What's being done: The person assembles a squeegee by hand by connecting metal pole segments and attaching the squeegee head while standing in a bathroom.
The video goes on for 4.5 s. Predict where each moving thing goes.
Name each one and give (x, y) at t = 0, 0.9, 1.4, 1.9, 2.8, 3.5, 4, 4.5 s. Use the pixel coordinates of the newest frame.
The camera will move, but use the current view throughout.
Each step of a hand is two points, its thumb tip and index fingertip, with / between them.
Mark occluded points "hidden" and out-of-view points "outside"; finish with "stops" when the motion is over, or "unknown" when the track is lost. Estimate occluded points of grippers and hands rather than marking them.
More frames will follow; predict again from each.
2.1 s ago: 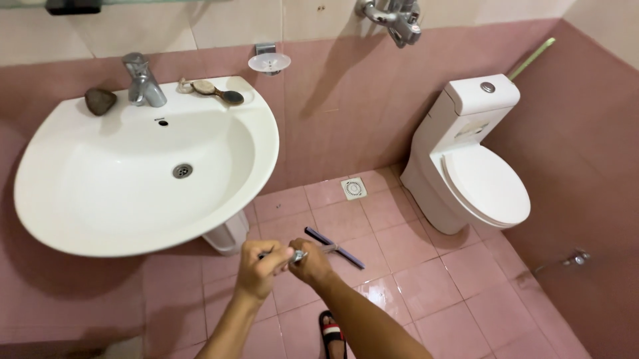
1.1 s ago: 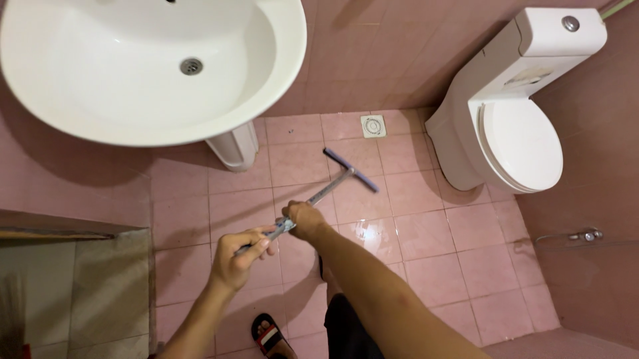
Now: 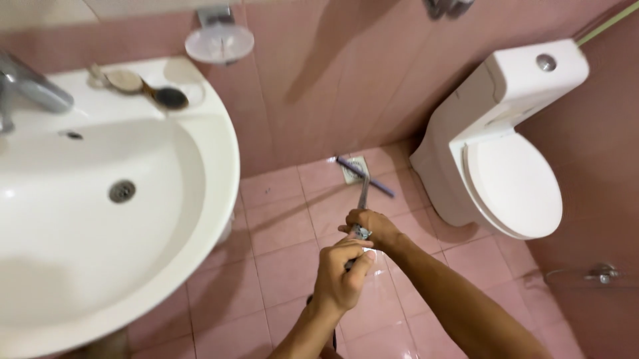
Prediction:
long-handled squeegee with purple blade: (362, 203) (300, 283) outside outside outside (362, 295) outside outside
left hand: (367, 253)/(360, 265) (345, 253)/(305, 261) outside outside outside (426, 245)/(403, 239) (414, 355)/(396, 347) outside
right hand: (344, 232)/(353, 230) (330, 271)/(339, 257) (284, 357)/outside outside outside (351, 276)/(349, 276) outside outside

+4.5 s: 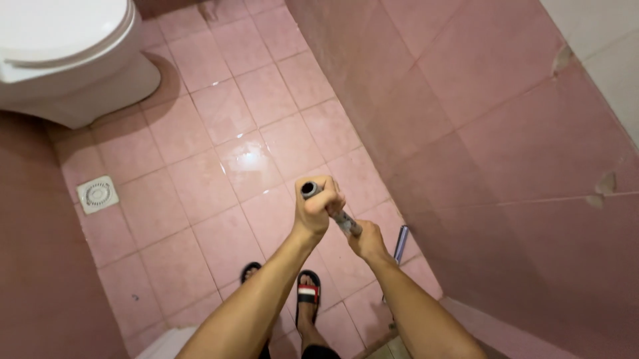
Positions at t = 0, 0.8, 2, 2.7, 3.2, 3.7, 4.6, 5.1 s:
long-handled squeegee with purple blade: (353, 229) (173, 171) (281, 189) outside outside (145, 104) outside (63, 141)
left hand: (333, 197)/(325, 208) (65, 97)/(52, 116) (212, 148)/(207, 162) outside outside (5, 64)/(9, 81) outside outside
right hand: (349, 229)/(351, 233) (197, 182)/(197, 188) (293, 201)/(293, 203) (32, 167)/(29, 169) (3, 156)/outside (185, 129)/(185, 133) outside (122, 167)/(131, 166)

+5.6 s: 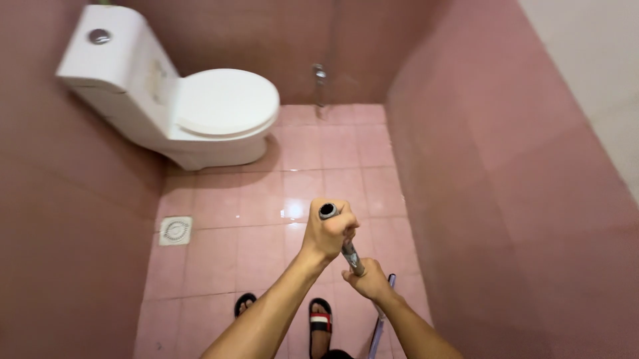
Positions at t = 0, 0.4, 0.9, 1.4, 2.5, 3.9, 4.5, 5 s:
long-handled squeegee with purple blade: (357, 268) (412, 315) outside outside outside outside outside outside
left hand: (351, 221)/(341, 234) (433, 285)/(421, 297) outside outside outside outside outside outside
right hand: (345, 275)/(357, 281) (389, 309)/(399, 317) outside outside (341, 352)/(345, 355) outside outside outside

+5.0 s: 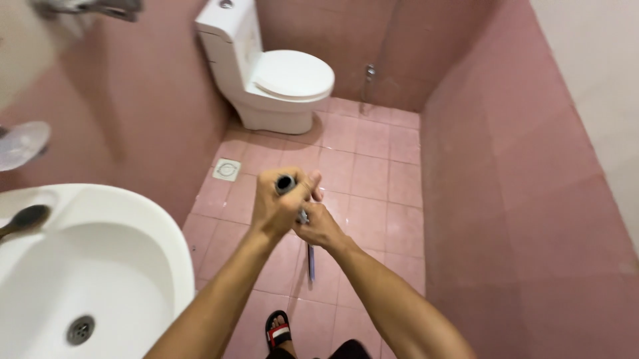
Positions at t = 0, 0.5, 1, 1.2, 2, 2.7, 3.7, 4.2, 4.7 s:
long-handled squeegee with purple blade: (304, 218) (296, 235) (307, 269) (318, 325) (339, 343) (330, 315) (292, 193) (297, 312) (275, 348)
left hand: (316, 178)/(308, 201) (286, 207)/(283, 232) (304, 265)/(308, 287) outside outside outside (311, 221)/(315, 221) outside outside
right hand: (290, 223)/(290, 212) (273, 245)/(272, 238) (291, 284)/(283, 279) (315, 319)/(307, 318) outside (352, 340)/(345, 341) (313, 213)/(296, 207) (321, 345)/(310, 344) outside

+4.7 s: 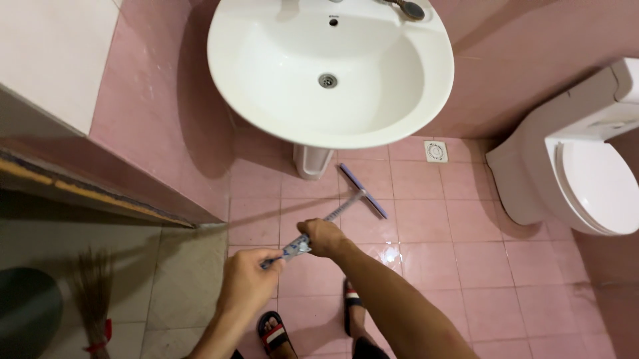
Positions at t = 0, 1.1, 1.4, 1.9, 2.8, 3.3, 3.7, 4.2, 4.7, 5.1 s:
long-handled squeegee with purple blade: (327, 218) (359, 162) (338, 169) (321, 223) (318, 254) (422, 204) (438, 188) (342, 233) (244, 282) (241, 283)
left hand: (281, 260)/(280, 252) (328, 171)/(325, 167) (290, 179)/(287, 171) (246, 231)/(246, 221) (250, 306)/(251, 294) (406, 235)/(403, 232) (420, 210)/(417, 207) (277, 256)/(273, 248) (162, 329)/(163, 325) (140, 334)/(140, 323)
right hand: (304, 245)/(307, 237) (327, 182)/(328, 177) (301, 186)/(300, 181) (287, 228)/(283, 224) (294, 276)/(292, 276) (398, 232)/(398, 220) (407, 211)/(411, 206) (298, 255)/(303, 249) (172, 326)/(175, 310) (185, 323)/(183, 311)

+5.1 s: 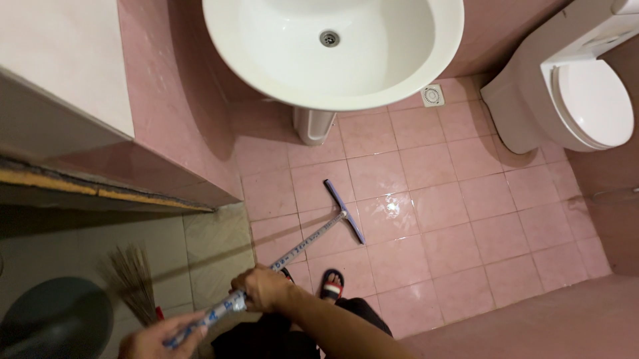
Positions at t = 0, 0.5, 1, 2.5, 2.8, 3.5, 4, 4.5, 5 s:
long-handled squeegee with purple blade: (283, 261) (321, 243) (432, 173) (355, 285) (372, 286) (401, 312) (403, 225) (422, 153) (420, 246)
left hand: (205, 325)/(201, 315) (268, 292)/(265, 283) (407, 195)/(403, 192) (474, 299)/(456, 301) (477, 295)/(460, 291) (437, 308)/(419, 299) (461, 198)/(447, 192) (504, 129)/(490, 121) (482, 228)/(471, 214)
right hand: (243, 307)/(237, 297) (291, 275)/(291, 267) (406, 205)/(408, 183) (386, 272)/(400, 271) (381, 277)/(396, 276) (395, 284)/(396, 289) (387, 228)/(384, 238) (401, 162)/(397, 175) (397, 240)/(391, 254)

